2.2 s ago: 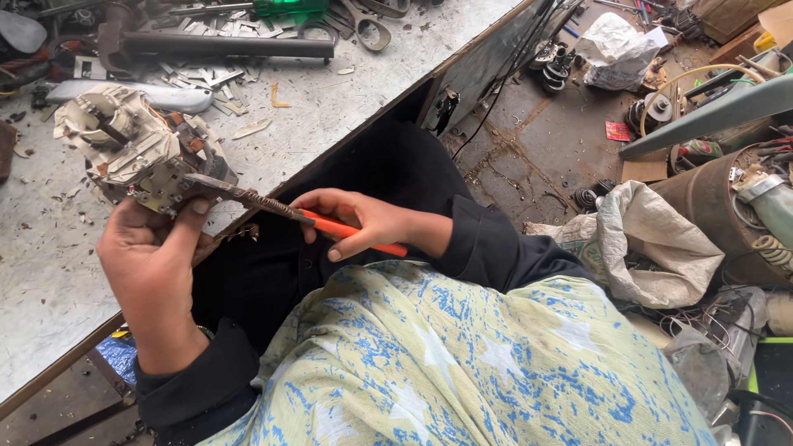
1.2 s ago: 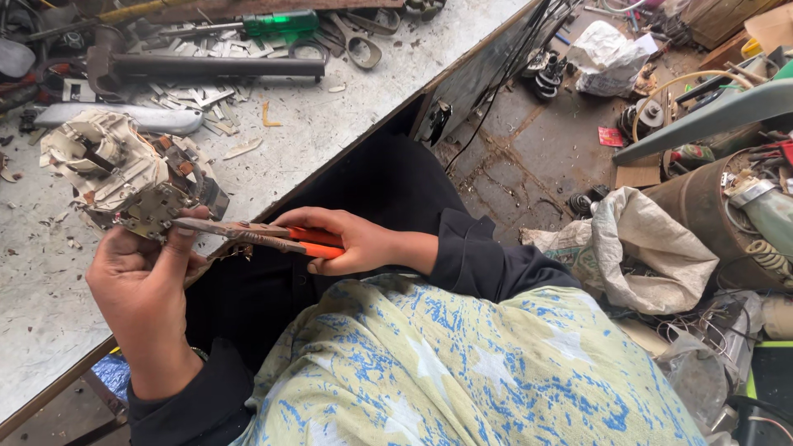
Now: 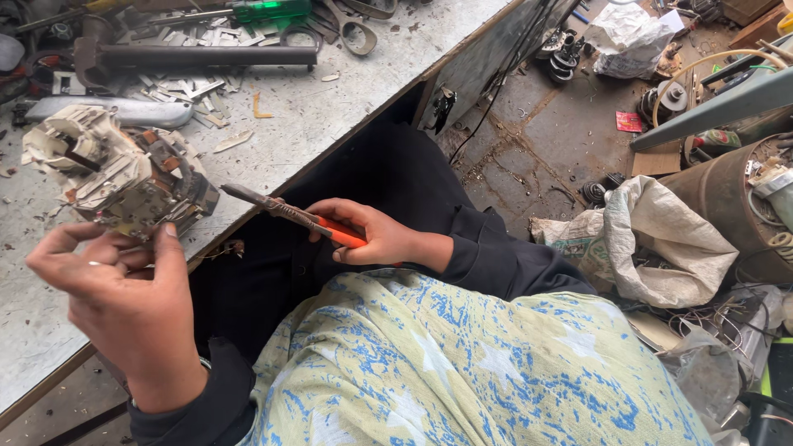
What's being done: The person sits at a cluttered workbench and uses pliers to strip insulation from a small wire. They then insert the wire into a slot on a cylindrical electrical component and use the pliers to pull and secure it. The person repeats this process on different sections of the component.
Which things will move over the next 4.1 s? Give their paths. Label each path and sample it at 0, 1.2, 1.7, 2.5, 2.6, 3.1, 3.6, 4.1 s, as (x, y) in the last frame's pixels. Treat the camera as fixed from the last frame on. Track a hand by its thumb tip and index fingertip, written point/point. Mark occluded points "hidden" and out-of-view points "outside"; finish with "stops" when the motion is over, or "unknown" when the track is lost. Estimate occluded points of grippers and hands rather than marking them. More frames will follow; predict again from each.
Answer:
orange-handled cutting pliers: (307, 219) (302, 220) (303, 221) (299, 227) stops
left hand: (165, 231)/(102, 236) (150, 231)/(122, 224) (154, 231)/(138, 227) (154, 232)/(134, 225) (145, 231)/(119, 225) (142, 225)/(113, 224) (149, 239)/(113, 229) (149, 251)/(126, 241)

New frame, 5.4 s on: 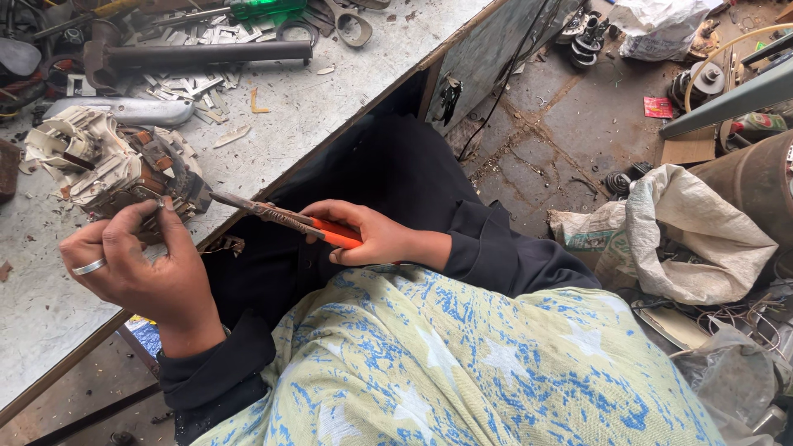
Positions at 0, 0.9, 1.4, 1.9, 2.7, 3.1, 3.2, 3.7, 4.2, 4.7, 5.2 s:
orange-handled cutting pliers: (304, 224) (323, 230) (320, 233) (315, 224) (317, 227) (313, 231) (312, 232) (304, 237) (306, 240) (303, 241) (308, 234)
left hand: (168, 223)/(155, 225) (170, 219)/(149, 231) (167, 236)/(153, 234) (166, 236)/(150, 240) (170, 232)/(139, 231) (172, 231)/(134, 219) (170, 229)/(135, 212) (216, 221)/(161, 198) (196, 230)/(165, 213) (194, 224)/(177, 228) (170, 238)/(156, 251)
right hand: (336, 258)/(300, 215) (338, 265)/(304, 225) (334, 267)/(303, 223) (330, 265)/(296, 220) (329, 269)/(294, 223) (332, 272)/(291, 228) (331, 273)/(291, 229) (328, 274)/(290, 228) (329, 278)/(289, 231) (326, 278)/(289, 235) (325, 272)/(290, 229)

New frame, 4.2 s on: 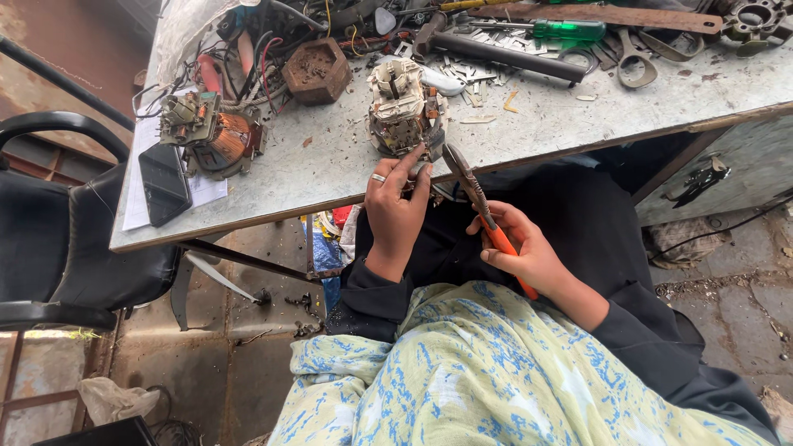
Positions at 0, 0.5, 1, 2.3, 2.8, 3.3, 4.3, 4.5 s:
orange-handled cutting pliers: (487, 218) (480, 218) (482, 215) (478, 205) (467, 200) (471, 196) (476, 184) (482, 184)
left hand: (429, 166)/(421, 146) (431, 161)/(421, 158) (414, 162)/(404, 165) (420, 166)/(417, 157) (418, 167)/(415, 158) (417, 166)/(414, 156) (417, 171)/(409, 170) (417, 172)/(409, 169)
right hand: (486, 256)/(479, 205) (483, 255)/(476, 208) (485, 251)/(479, 205) (486, 239)/(480, 195) (475, 234)/(470, 190) (480, 228)/(476, 188) (499, 210)/(490, 160) (501, 214)/(492, 166)

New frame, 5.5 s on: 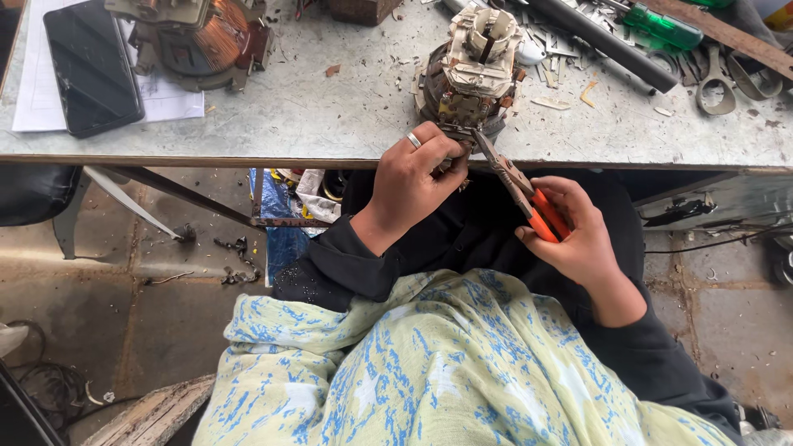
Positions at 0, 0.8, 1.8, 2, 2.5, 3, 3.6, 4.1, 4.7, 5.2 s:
orange-handled cutting pliers: (527, 196) (515, 202) (622, 162) (681, 53) (642, 40) stops
white plastic deflection yoke: (472, 74) (469, 72) (463, 85) (463, 85) (463, 85) (463, 85) (463, 85) (463, 85) (463, 85) (467, 100)
small copper coil with loose wire: (459, 179) (459, 179) (459, 179) (459, 179) (459, 179) (419, 210) hidden hidden (459, 239) (545, 241)
left hand: (464, 159)/(456, 155) (467, 157)/(467, 149) (469, 169)/(466, 163) (478, 179)/(478, 172) (386, 292)/(403, 275) (352, 375)/(380, 369) (381, 383)/(390, 366) (381, 343)/(383, 328) (378, 287)/(380, 273) (441, 124)/(425, 112)
right hand: (518, 232)/(534, 184) (509, 239)/(503, 189) (592, 193)/(606, 160) (656, 94)/(694, 49) (631, 87)/(653, 66) (429, 197)/(449, 190) (434, 200)/(441, 200) (461, 203)/(468, 201) (466, 233)/(472, 232) (536, 232)/(548, 235)

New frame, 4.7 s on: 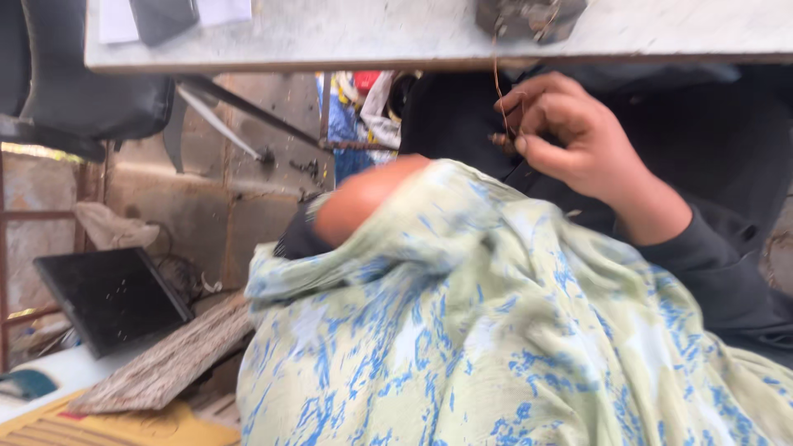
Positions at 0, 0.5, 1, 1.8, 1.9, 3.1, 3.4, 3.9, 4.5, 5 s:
white plastic deflection yoke: (529, 6) outside outside outside outside outside outside outside outside outside
small copper coil with loose wire: (504, 139) (605, 134) (594, 98) (626, 94) (622, 92) (635, 51) (665, 49) (729, 45) outside outside
left hand: (424, 208)/(426, 193) outside (505, 6)/(508, 11) (507, 8)/(502, 18) (505, 3)/(500, 18) (552, 19)/outside (559, 4)/outside (551, 32)/outside (576, 17)/outside (545, 19)/outside
right hand: (522, 143)/(529, 141) (614, 139)/(630, 142) (622, 134)/(600, 122) (641, 115)/(628, 106) (636, 117)/(621, 109) (605, 85)/(579, 92) (583, 120)/(577, 116) (746, 72)/(691, 80) outside outside

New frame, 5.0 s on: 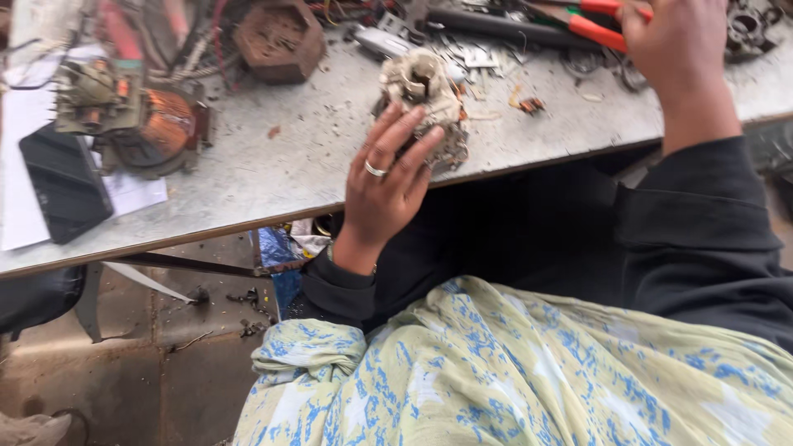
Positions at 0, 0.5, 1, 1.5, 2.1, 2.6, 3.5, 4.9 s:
orange-handled cutting pliers: (580, 15) (585, 14) (723, 53) (532, 223) (480, 239) (482, 236) (484, 233) (502, 212)
left hand: (426, 158)/(439, 131) (430, 158)/(440, 135) (430, 161)/(438, 138) (429, 160)/(432, 139) (431, 155)/(431, 133) (431, 158)/(432, 138) (435, 160)/(435, 139) (479, 257)/(482, 268)
right hand: (628, 18)/(635, 1) (625, 22)/(628, 8) (693, 76)/(714, 42) (510, 249)/(506, 233) (471, 274)/(470, 264) (474, 269)/(476, 263) (475, 260)/(481, 260) (510, 219)/(511, 217)

